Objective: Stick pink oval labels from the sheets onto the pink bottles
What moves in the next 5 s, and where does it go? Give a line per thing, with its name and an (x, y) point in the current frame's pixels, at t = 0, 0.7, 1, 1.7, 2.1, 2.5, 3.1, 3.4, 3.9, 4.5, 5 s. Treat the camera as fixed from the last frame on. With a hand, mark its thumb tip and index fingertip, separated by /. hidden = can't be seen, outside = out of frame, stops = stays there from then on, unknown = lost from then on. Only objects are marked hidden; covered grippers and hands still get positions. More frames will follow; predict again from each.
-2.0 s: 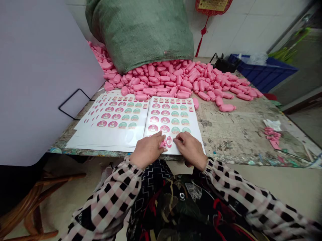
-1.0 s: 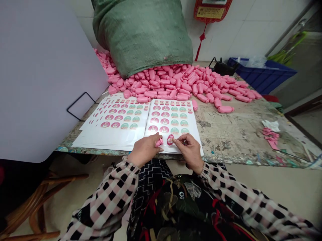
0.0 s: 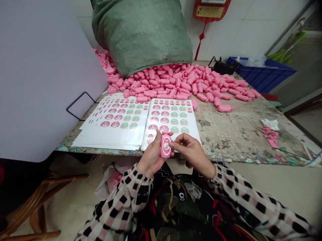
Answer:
pink plastic bottle: (166, 146) (167, 148) (165, 144) (115, 191) hidden hidden hidden hidden hidden hidden hidden
pink plastic bottle: (225, 108) (225, 108) (225, 108) (222, 107) (220, 110) (154, 168) (143, 155) (136, 154) (148, 143) stops
pink oval label: (166, 146) (167, 148) (164, 144) (116, 191) hidden hidden hidden hidden hidden hidden hidden
small metal blade tool: (170, 144) hidden hidden hidden hidden (168, 160) (165, 135) (164, 135) (164, 135) (164, 138) hidden
left hand: (159, 131)/(173, 135) (167, 134)/(173, 133) (160, 132)/(169, 131) (124, 186)/(117, 184) (129, 181)/(125, 178) (152, 168)/(162, 159) (144, 153)/(149, 149) (143, 152)/(143, 144) (155, 148)/(153, 137) (155, 149)/(153, 137) (156, 149)/(156, 136)
right hand: (171, 143)/(177, 145) (172, 145)/(176, 146) (175, 142)/(179, 144) (221, 106)/(223, 107) (218, 116)/(221, 113) (163, 169)/(161, 164) (167, 135)/(167, 136) (166, 135)/(167, 135) (165, 135)/(165, 135) (165, 138)/(166, 139) (164, 139)/(166, 141)

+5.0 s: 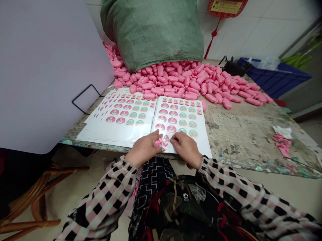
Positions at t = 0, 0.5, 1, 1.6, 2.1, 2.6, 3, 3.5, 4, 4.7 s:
pink plastic bottle: (158, 143) (159, 142) (159, 143) (169, 163) (166, 160) (162, 158) (168, 155) (178, 138) (185, 133) (183, 132)
pink oval label: (166, 141) (166, 141) (166, 141) (166, 141) (166, 140) (167, 133) (172, 140) (187, 129) (184, 133) (180, 134)
small metal blade tool: hidden hidden hidden hidden hidden hidden (175, 138) (191, 127) (188, 132) (184, 133)
left hand: (163, 149)/(163, 136) (164, 150)/(164, 134) (165, 151)/(164, 134) (171, 164)/(172, 149) (167, 162)/(173, 148) (165, 163)/(171, 149) (166, 142)/(167, 136) (174, 124)/(180, 126) (177, 121)/(182, 117) (176, 120)/(182, 117)
right hand: (172, 140)/(173, 142) (170, 140)/(173, 142) (169, 138)/(172, 141) (170, 140)/(173, 142) (169, 139)/(173, 140) (169, 131)/(175, 133) (179, 136)/(183, 139) (194, 129)/(197, 133) (192, 132)/(195, 136) (188, 134)/(190, 137)

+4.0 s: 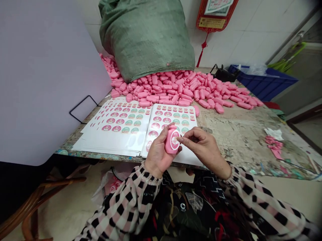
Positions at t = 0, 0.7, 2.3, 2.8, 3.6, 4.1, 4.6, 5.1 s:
pink plastic bottle: (219, 108) (219, 108) (219, 108) (220, 105) (182, 133) (136, 148) (142, 149) (146, 148)
small metal blade tool: (178, 139) (175, 139) (209, 122) hidden hidden hidden (173, 141) (158, 142)
right hand: (181, 139)/(185, 142) (178, 140)/(181, 143) (208, 123)/(210, 126) (219, 104)/(221, 104) (188, 132)/(184, 134) (180, 151)/(176, 143) (176, 141)/(173, 142) (158, 141)/(161, 142)

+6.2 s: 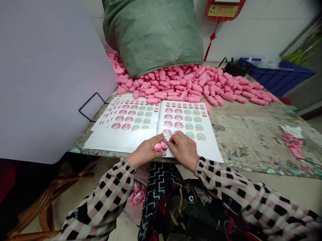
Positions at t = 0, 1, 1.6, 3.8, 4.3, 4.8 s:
pink plastic bottle: (159, 147) (160, 150) (178, 149) hidden hidden hidden
pink oval label: (165, 145) (173, 144) (177, 148) hidden hidden hidden
small metal blade tool: hidden (176, 141) (179, 145) (203, 151) (211, 135) (194, 144)
left hand: (164, 155)/(166, 136) (151, 135)/(165, 135) (167, 134)/(181, 134) (138, 175)/(136, 169) (162, 147)/(158, 135) (165, 148)/(161, 136)
right hand: (169, 141)/(172, 144) (179, 141)/(182, 143) (182, 145)/(185, 147) (201, 154)/(197, 151) (212, 137)/(209, 135) (197, 144)/(194, 145)

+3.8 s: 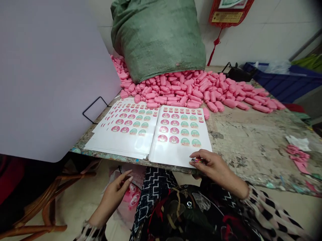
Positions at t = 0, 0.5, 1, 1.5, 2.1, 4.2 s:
white sheet of pink and green labels: (181, 135) (181, 135) (181, 135) (181, 136) (181, 137) (126, 131)
small metal blade tool: (196, 160) (207, 143) (188, 151) (177, 159) (180, 169) (160, 143)
left hand: (131, 178)/(132, 172) (156, 152)/(154, 141) (160, 154)/(157, 141) (165, 169)/(159, 146) (159, 164)/(164, 156) (106, 125)/(97, 128)
right hand: (194, 163)/(191, 159) (207, 146)/(205, 142) (191, 152)/(189, 153) (181, 158)/(179, 159) (183, 174)/(177, 163) (164, 143)/(159, 139)

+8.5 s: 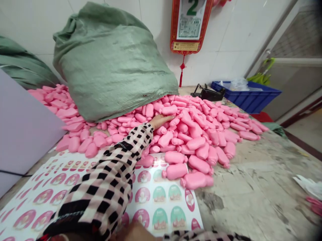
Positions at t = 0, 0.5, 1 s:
heap of pink plastic bottles: (189, 134) (198, 143) (187, 143)
left hand: (174, 117)/(173, 117) (192, 127)/(186, 123) (137, 132)/(141, 125)

